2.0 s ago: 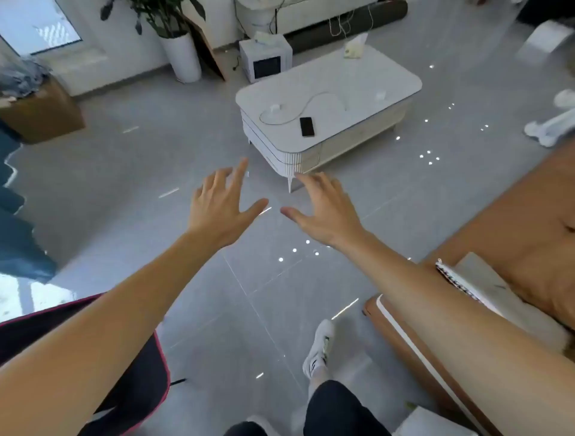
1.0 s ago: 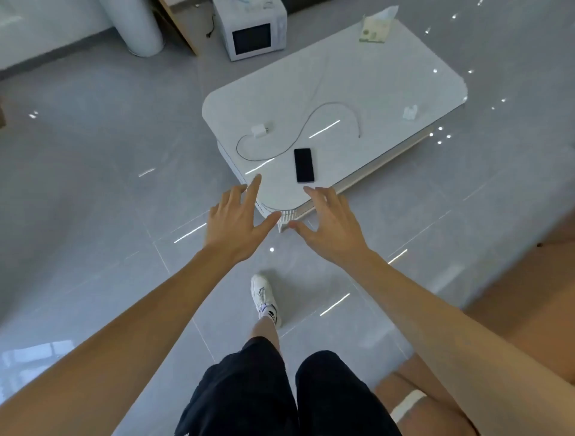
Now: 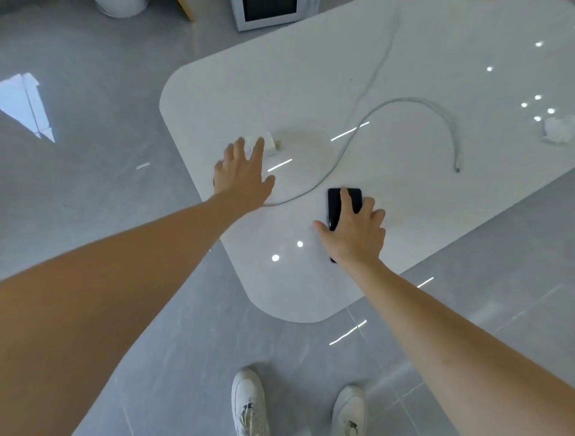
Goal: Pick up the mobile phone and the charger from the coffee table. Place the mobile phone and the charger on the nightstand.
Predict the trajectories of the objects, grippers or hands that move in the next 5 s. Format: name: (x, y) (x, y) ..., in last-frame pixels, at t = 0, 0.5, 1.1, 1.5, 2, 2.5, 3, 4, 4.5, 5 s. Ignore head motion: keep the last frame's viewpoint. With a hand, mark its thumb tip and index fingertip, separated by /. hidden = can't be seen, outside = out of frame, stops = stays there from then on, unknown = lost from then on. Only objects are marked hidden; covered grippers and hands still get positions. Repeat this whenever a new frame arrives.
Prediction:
black mobile phone: (344, 220) (338, 229) (354, 229) hidden hidden hidden hidden hidden hidden hidden
white charger with cable: (265, 144) (268, 154) (249, 160) hidden hidden hidden hidden hidden hidden hidden
left hand: (271, 176)/(257, 140) (265, 168)/(253, 152) (260, 169)/(233, 167) unknown
right hand: (320, 221)/(347, 192) (320, 228)/(345, 189) (324, 216)/(359, 170) unknown

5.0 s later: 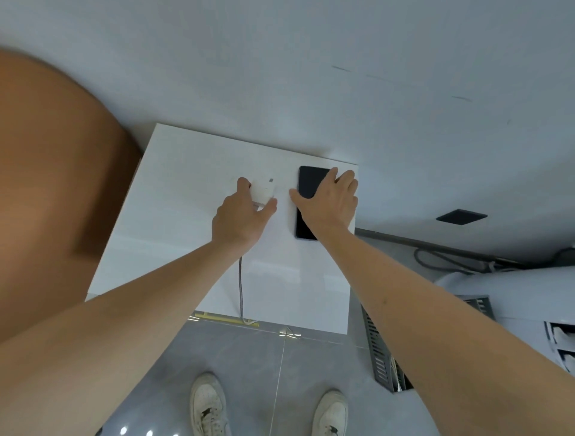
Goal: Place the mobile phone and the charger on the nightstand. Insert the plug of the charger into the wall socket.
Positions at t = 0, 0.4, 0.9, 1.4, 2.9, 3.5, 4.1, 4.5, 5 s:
white charger with cable: (262, 191) (262, 193) (282, 216) (405, 264) (470, 246) (468, 241) (467, 238) (468, 236) (467, 243)
left hand: (273, 197)/(250, 194) (274, 199)/(253, 194) (299, 232)/(273, 209) (320, 301)/(304, 323) (411, 243)/(398, 250) (412, 246)/(398, 252) (413, 244)/(397, 250) (412, 244)/(397, 250) (398, 236)/(394, 241)
right hand: (292, 189)/(335, 175) (309, 186)/(313, 187) (288, 195)/(287, 210) (402, 252)/(390, 255) (455, 233)/(460, 236) (453, 227)/(458, 231) (452, 223)/(459, 226) (453, 219)/(461, 222) (446, 234)/(468, 230)

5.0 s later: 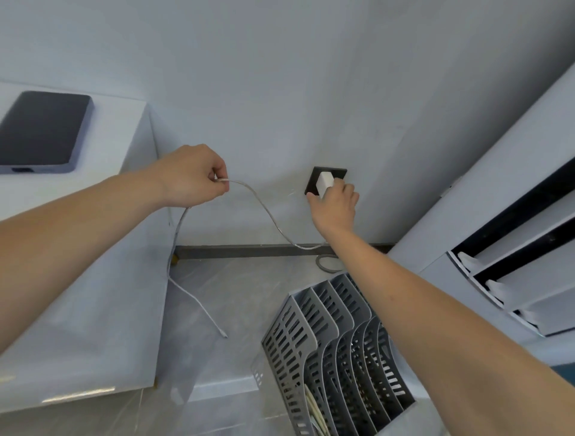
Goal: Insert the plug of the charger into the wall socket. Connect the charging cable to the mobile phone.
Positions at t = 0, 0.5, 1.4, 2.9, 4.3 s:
black mobile phone: (43, 130) (43, 130) (43, 130) (50, 130) (54, 141)
white charger with cable: (325, 183) (316, 194) (316, 193) (299, 180) (301, 187)
left hand: (226, 182)/(224, 190) (217, 189)/(216, 193) (222, 175)/(224, 176) (78, 141)/(21, 111) (91, 123)/(58, 133)
right hand: (310, 195)/(333, 187) (211, 279)/(220, 255) (223, 337)/(224, 336) (134, 198)/(130, 207) (86, 188)/(86, 204)

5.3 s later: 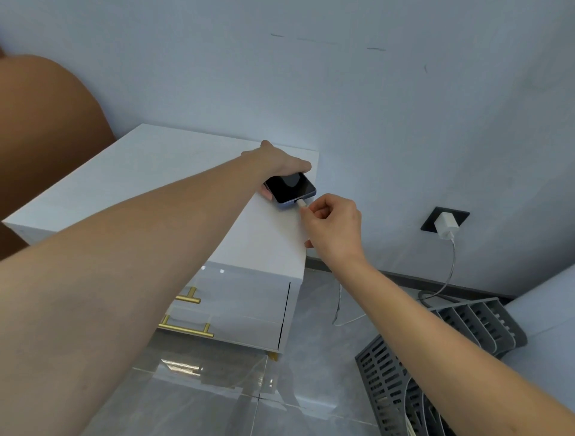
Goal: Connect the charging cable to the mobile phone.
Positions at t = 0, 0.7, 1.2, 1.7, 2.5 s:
left hand: (310, 169)/(271, 158) (309, 178)/(276, 157) (276, 165)/(266, 155) (263, 188)/(259, 175) (260, 190)/(259, 176)
right hand: (305, 207)/(308, 217) (298, 215)/(301, 223) (291, 209)/(299, 218) (300, 196)/(313, 203) (309, 196)/(318, 200)

